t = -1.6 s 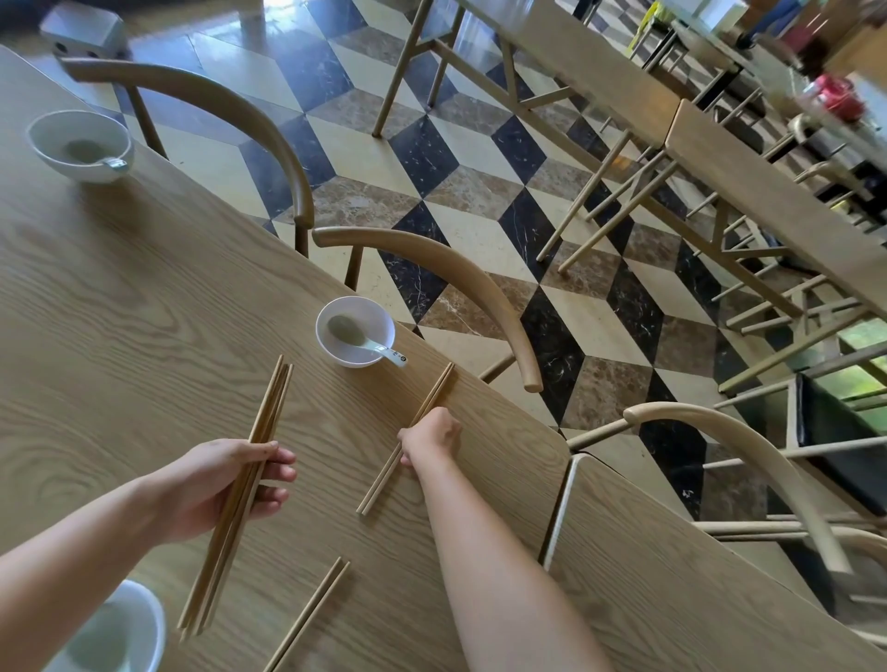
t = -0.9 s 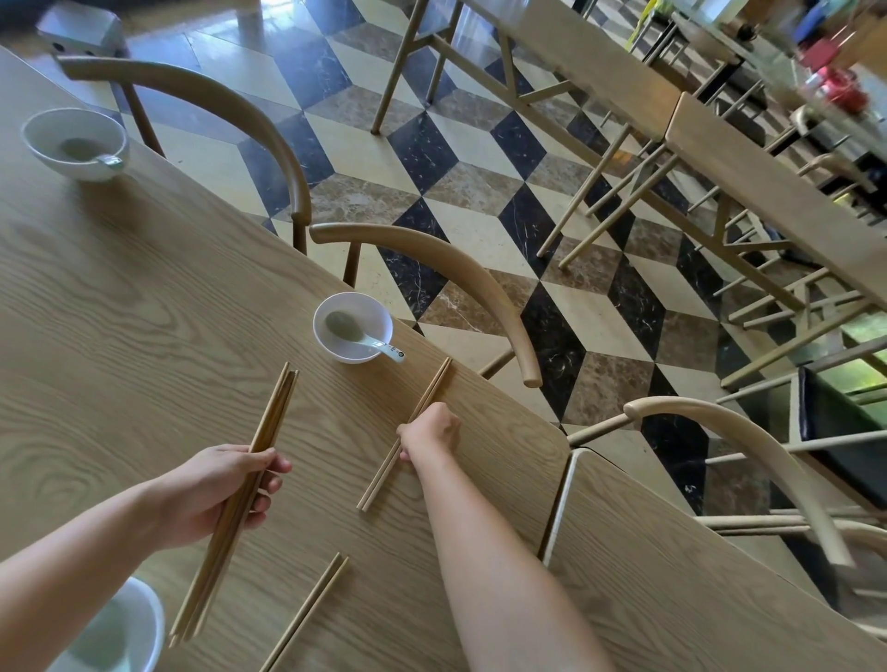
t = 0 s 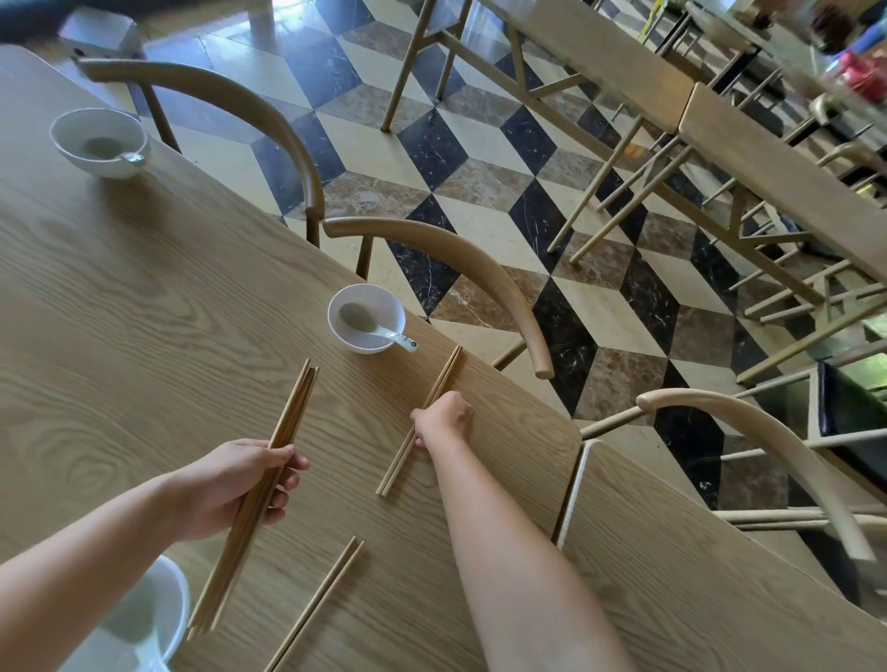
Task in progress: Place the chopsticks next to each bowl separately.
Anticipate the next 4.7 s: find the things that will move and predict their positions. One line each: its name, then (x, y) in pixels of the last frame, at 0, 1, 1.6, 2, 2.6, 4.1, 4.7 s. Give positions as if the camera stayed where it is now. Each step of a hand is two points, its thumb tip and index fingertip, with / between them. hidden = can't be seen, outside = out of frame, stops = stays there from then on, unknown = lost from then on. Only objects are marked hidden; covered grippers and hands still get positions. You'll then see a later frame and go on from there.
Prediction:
pair of wooden chopsticks: (419, 421) (404, 426) (407, 422) (398, 416) (401, 415) (397, 430) (397, 430)
pair of wooden chopsticks: (313, 607) (313, 607) (313, 607) (313, 607) (313, 607) (278, 659) (273, 667)
bunch of wooden chopsticks: (255, 497) (190, 500) (187, 489) (182, 488) (166, 488) (115, 575) (100, 590)
left hand: (293, 452)/(305, 470) (248, 455)/(255, 480) (247, 444)/(253, 468) (244, 445)/(246, 469) (227, 444)/(229, 468) (180, 530)/(182, 562) (167, 546)/(170, 578)
right hand: (414, 415)/(425, 414) (376, 485)/(388, 491) (401, 483)/(380, 489) (397, 483)/(376, 484) (392, 474)/(396, 471) (273, 645)/(292, 646) (271, 646)/(273, 663)

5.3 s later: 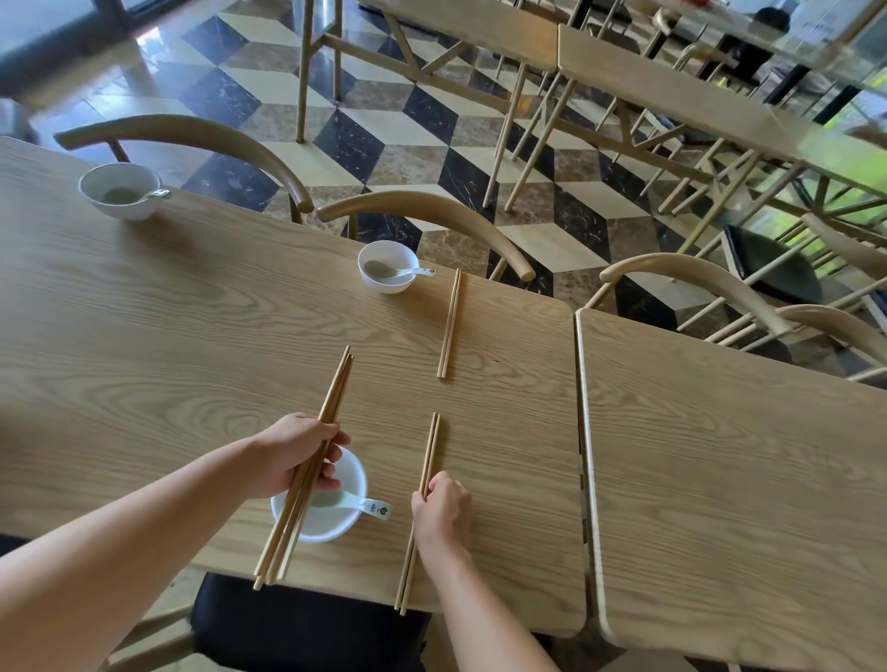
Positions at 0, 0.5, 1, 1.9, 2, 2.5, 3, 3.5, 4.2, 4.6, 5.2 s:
bunch of wooden chopsticks: (305, 468) (302, 464) (297, 460) (290, 462) (289, 461) (279, 465) (283, 468) (284, 511) outside outside outside
left hand: (333, 430)/(345, 447) (331, 427)/(342, 444) (327, 423)/(339, 440) (318, 425)/(330, 442) (317, 424)/(329, 442) (309, 430)/(320, 446) (312, 432)/(324, 450) (315, 475)/(334, 491) outside outside outside
right hand: (418, 489)/(424, 495) (417, 488)/(423, 493) (417, 488)/(424, 493) (415, 488)/(421, 494) (415, 488)/(421, 494) (415, 488)/(421, 494) (421, 495)/(430, 503) (432, 554)/(426, 568) outside outside outside

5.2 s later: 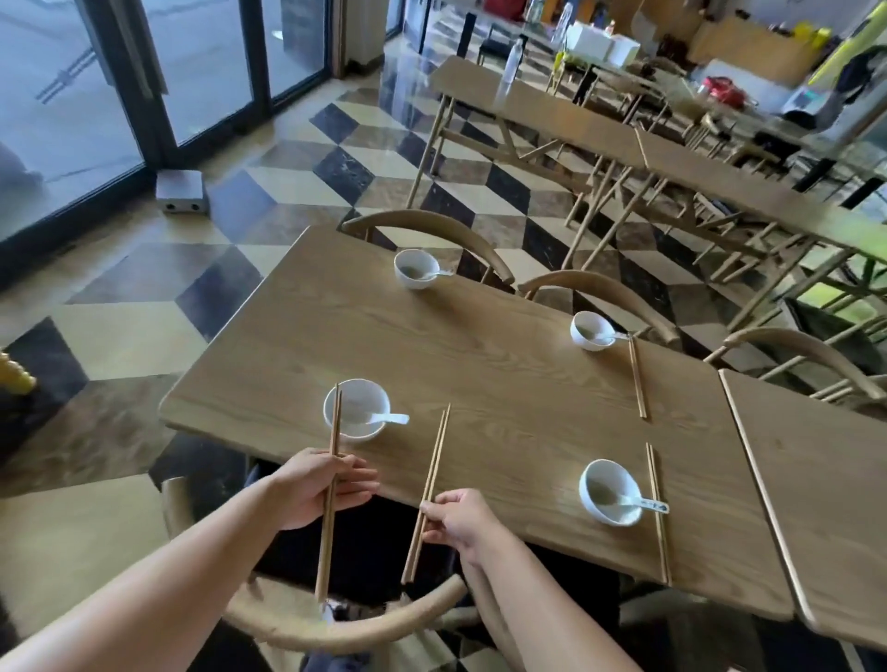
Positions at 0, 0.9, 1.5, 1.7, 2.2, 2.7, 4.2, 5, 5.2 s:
pair of wooden chopsticks: (427, 495) (419, 458) (421, 454) (421, 453) (423, 445) (422, 444) stops
bunch of wooden chopsticks: (330, 493) (316, 396) (329, 400) (326, 402) (319, 407) (318, 407) (396, 388) (434, 404) (434, 401)
left hand: (353, 462)/(369, 471) (337, 376)/(351, 385) (348, 381)/(362, 390) (345, 384)/(359, 392) (340, 389)/(353, 396) (339, 388)/(353, 397) (412, 358)/(425, 373) (445, 392)/(444, 391) (443, 389)/(443, 388)
right hand: (421, 513)/(431, 505) (415, 456)/(425, 455) (419, 452)/(425, 457) (419, 451)/(425, 457) (421, 446)/(423, 452) (422, 450)/(424, 451) (426, 385)/(422, 394) (423, 414)/(424, 414) (426, 410)/(426, 413)

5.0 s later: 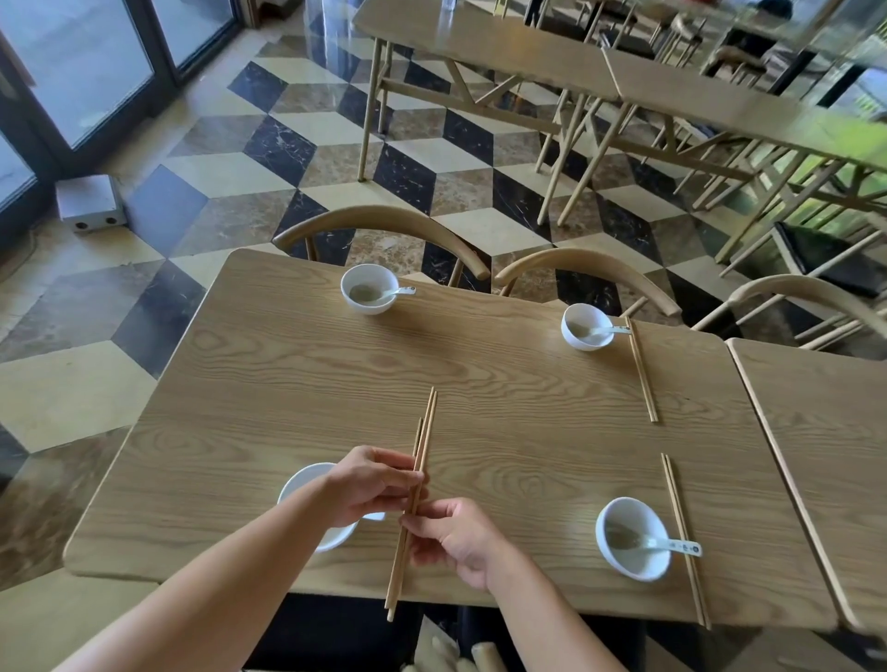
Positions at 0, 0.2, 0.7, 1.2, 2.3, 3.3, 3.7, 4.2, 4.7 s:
bunch of wooden chopsticks: (412, 502) (411, 495) (438, 365) (437, 345) (429, 345) (432, 339) stops
left hand: (423, 482)/(423, 470) (420, 475)/(421, 467) (435, 366)/(436, 358) (375, 375)/(354, 346) (365, 378)/(341, 351) stops
right hand: (398, 525)/(400, 524) (402, 516)/(402, 516) (432, 386)/(434, 383) (436, 365)/(438, 361) (427, 357)/(432, 362) (431, 351)/(435, 350) (429, 348)/(433, 349) stops

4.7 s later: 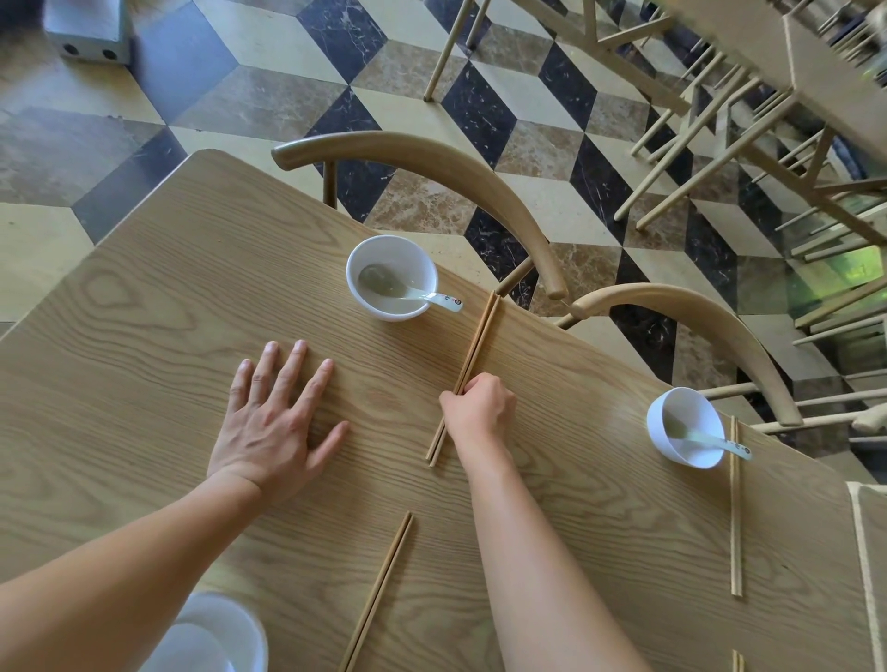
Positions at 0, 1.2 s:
right hand: (453, 391)/(464, 391) (460, 418)/(466, 425)

